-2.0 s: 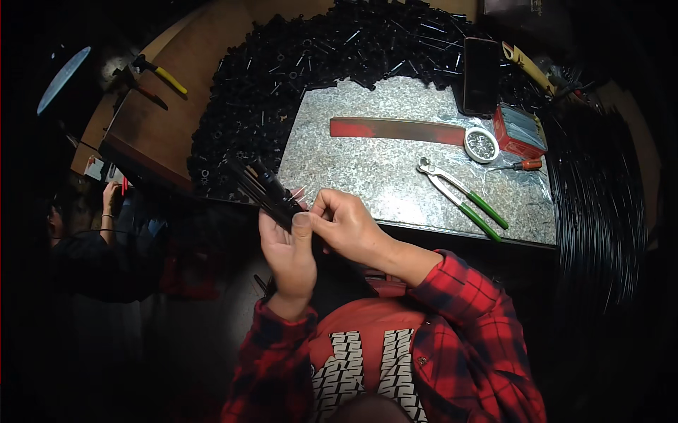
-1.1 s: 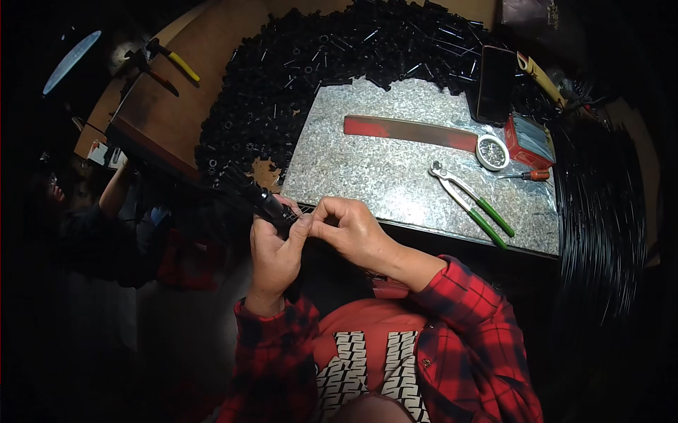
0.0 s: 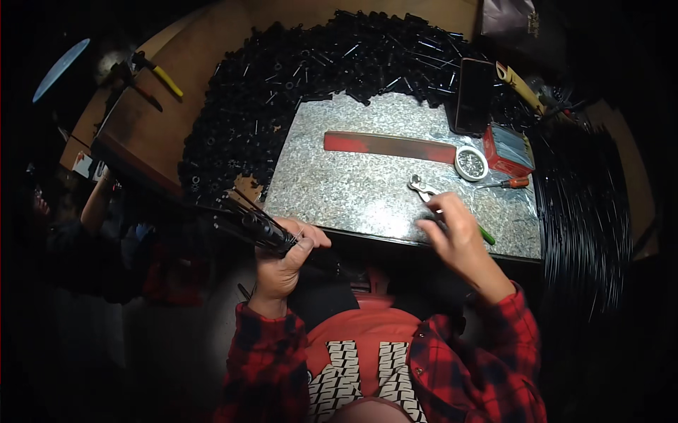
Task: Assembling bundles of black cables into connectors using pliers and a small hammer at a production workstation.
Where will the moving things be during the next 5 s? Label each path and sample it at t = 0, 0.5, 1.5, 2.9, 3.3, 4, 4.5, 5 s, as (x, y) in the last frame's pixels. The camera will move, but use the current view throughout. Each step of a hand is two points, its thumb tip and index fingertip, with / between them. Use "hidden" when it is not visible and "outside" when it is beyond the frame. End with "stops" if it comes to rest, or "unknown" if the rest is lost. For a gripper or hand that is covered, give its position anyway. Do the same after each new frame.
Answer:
bundle of black umbrella ribs with runner: (273, 235) (276, 237) (296, 247) (313, 243) (306, 236) (311, 240) (309, 245) (326, 251)
green-handled pincers: (430, 198) (444, 205) (384, 249) (383, 283) (379, 251) (375, 261) (390, 259) (394, 261)
left hand: (311, 240)/(301, 237) (314, 235)/(304, 234) (340, 279)/(329, 239) (344, 284)/(342, 246) (343, 270)/(335, 234) (346, 277)/(334, 230) (337, 287)/(327, 232) (361, 283)/(333, 245)
right hand: (421, 225)/(431, 208) (452, 226)/(466, 221) (419, 255)/(424, 244) (401, 283)/(404, 304) (401, 272)/(399, 237) (394, 281)/(413, 273) (415, 260)/(437, 251) (425, 258)/(442, 252)

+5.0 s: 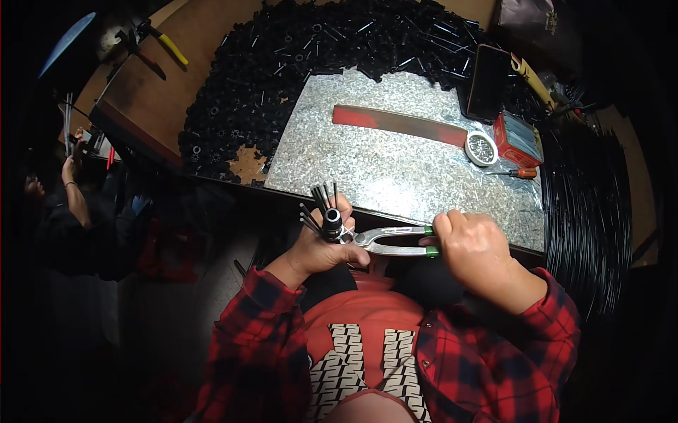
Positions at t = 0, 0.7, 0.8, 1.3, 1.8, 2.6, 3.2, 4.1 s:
bundle of black umbrella ribs with runner: (332, 226) (282, 212) (283, 213) (300, 214) (297, 226) (317, 237) (335, 232) (319, 227)
green-handled pincers: (400, 241) (433, 188) (415, 203) (389, 218) (390, 245) (392, 277) (403, 268) (384, 252)
left hand: (366, 261)/(338, 221) (290, 242)/(307, 222) (297, 245)/(310, 225) (337, 249)/(321, 216) (319, 270)/(319, 222) (328, 283)/(355, 235) (357, 282)/(368, 241) (347, 273)/(350, 219)
right hand: (432, 240)/(450, 235) (438, 232)/(460, 229) (439, 226)/(461, 223) (435, 207)/(448, 207) (427, 257)/(445, 246) (422, 305)/(423, 307) (431, 305)/(434, 277) (396, 265)/(407, 253)

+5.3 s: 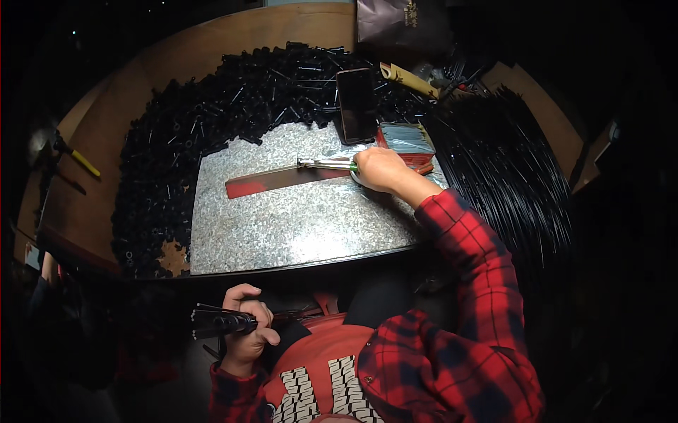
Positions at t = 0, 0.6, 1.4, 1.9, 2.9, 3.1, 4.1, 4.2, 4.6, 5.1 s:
bundle of black umbrella ribs with runner: (235, 321) (250, 311) (269, 305) (245, 285) (250, 299) (244, 307) (235, 302) (239, 301) (237, 296) (243, 307)
green-handled pincers: (337, 163) (339, 173) (309, 239) (274, 304) (276, 314) (267, 261) (297, 291) (298, 291) (296, 295) (304, 300)
left hand: (277, 341)/(253, 290) (294, 321)/(271, 280) (307, 319)/(275, 264) (296, 307)/(279, 283) (283, 309)/(276, 279) (276, 330)/(256, 262) (267, 328)/(272, 279) (273, 327)/(274, 279) (287, 316)/(265, 277) (286, 318)/(276, 294)
right hand: (358, 169)/(365, 168) (327, 210)/(329, 220) (287, 265)/(286, 261) (271, 304)/(264, 292) (270, 306)/(266, 296) (268, 310)/(271, 298) (337, 276)/(300, 263) (339, 273)/(301, 262) (341, 291)/(301, 268) (350, 294)/(307, 281)

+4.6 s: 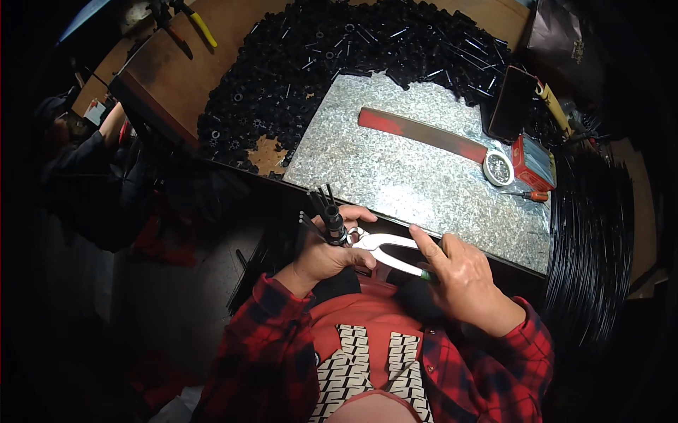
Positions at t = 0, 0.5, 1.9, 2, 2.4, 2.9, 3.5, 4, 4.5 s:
bundle of black umbrella ribs with runner: (333, 224) (334, 238) (480, 259) (519, 250) (392, 236) (405, 232) (410, 200) (426, 189) (419, 194)
green-handled pincers: (396, 252) (407, 261) (462, 208) stops
left hand: (376, 268)/(372, 219) (376, 270)/(373, 240) (311, 214)/(367, 236) (356, 236)/(394, 275) (399, 209)/(378, 134) (425, 208)/(421, 201) (369, 127)/(373, 96) (273, 115)/(267, 114) (343, 101)/(349, 86)
right hand: (434, 269)/(416, 228) (444, 276)/(419, 244) (491, 286)/(483, 261) (474, 256)/(474, 252) (368, 264)/(390, 263) (397, 267)/(398, 252) (414, 187)/(412, 190) (434, 171)/(434, 175) (425, 172)/(423, 177)

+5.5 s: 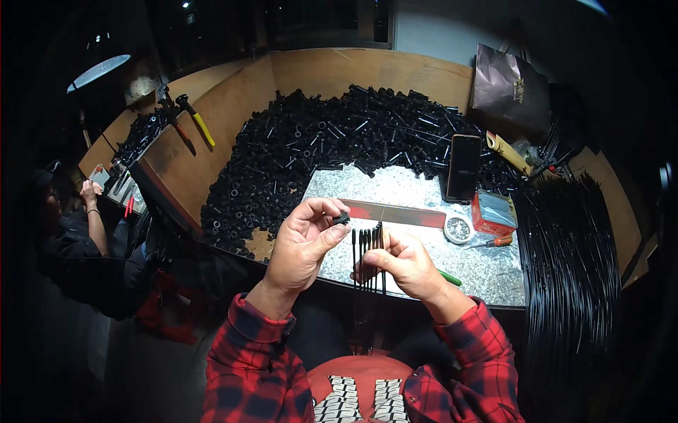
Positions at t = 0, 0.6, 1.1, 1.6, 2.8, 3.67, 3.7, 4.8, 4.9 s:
bundle of black umbrella ribs with runner: (368, 270) (365, 270) (359, 271) (357, 271) (322, 258) (307, 278) (306, 278) (327, 290) (333, 292)
green-handled pincers: (447, 276) (447, 276) (447, 276) (447, 276) (447, 276) (409, 263) (409, 261) (403, 260) (398, 264)
black plastic connector cap: (341, 219) (349, 225) (353, 228) (353, 235) (329, 250) (307, 268) (305, 269) (325, 283) (332, 284)
left hand: (342, 231)/(339, 210) (347, 239)/(349, 215) (343, 239)/(348, 221) (339, 245)/(347, 226) (343, 261)/(343, 243) (319, 261)/(311, 248) (319, 263)/(310, 248) (358, 295)/(333, 268) (366, 307)/(338, 266)
right hand: (365, 253)/(381, 260) (361, 254)/(369, 259) (360, 251)/(355, 256) (357, 252)/(356, 263) (335, 270)/(347, 266) (414, 280)/(426, 265) (415, 282)/(427, 268) (422, 266)/(428, 249) (421, 262)/(426, 247)

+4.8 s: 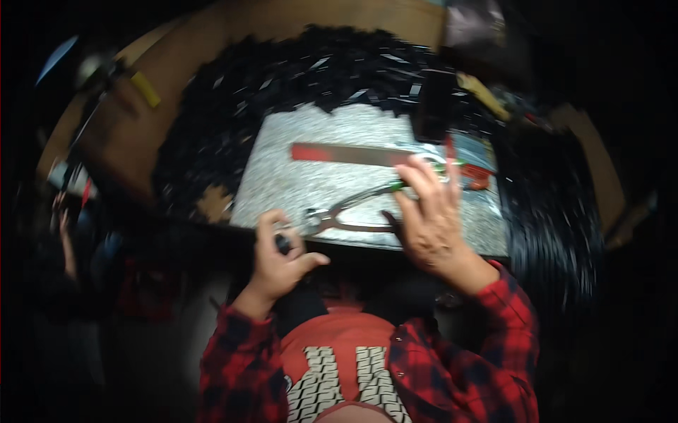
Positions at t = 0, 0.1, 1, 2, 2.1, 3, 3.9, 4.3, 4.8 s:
bundle of black umbrella ribs with runner: (285, 250) (292, 251) (289, 273) (298, 272) (298, 273) hidden hidden hidden hidden
green-handled pincers: (369, 208) (363, 213) (339, 278) (346, 276) (345, 278) (349, 254) (403, 155) (406, 146) (367, 248)
black plastic connector cap: (282, 242) (290, 242) (283, 267) (291, 269) (290, 270) (286, 262) (291, 284) (290, 282) (311, 274)
left hand: (320, 252)/(288, 223) (331, 265)/(295, 220) (319, 301)/(303, 255) (332, 301)/(315, 263) (331, 303)/(316, 260) (324, 289)/(307, 240) (331, 320)/(306, 250) (332, 315)/(306, 248) (357, 300)/(321, 237)
right hand: (392, 213)/(398, 193) (391, 209)/(396, 191) (373, 297)/(381, 284) (391, 288)/(363, 256) (393, 290)/(361, 261) (381, 257)/(385, 250) (428, 167)/(433, 165) (429, 165)/(433, 161) (345, 267)/(345, 264)

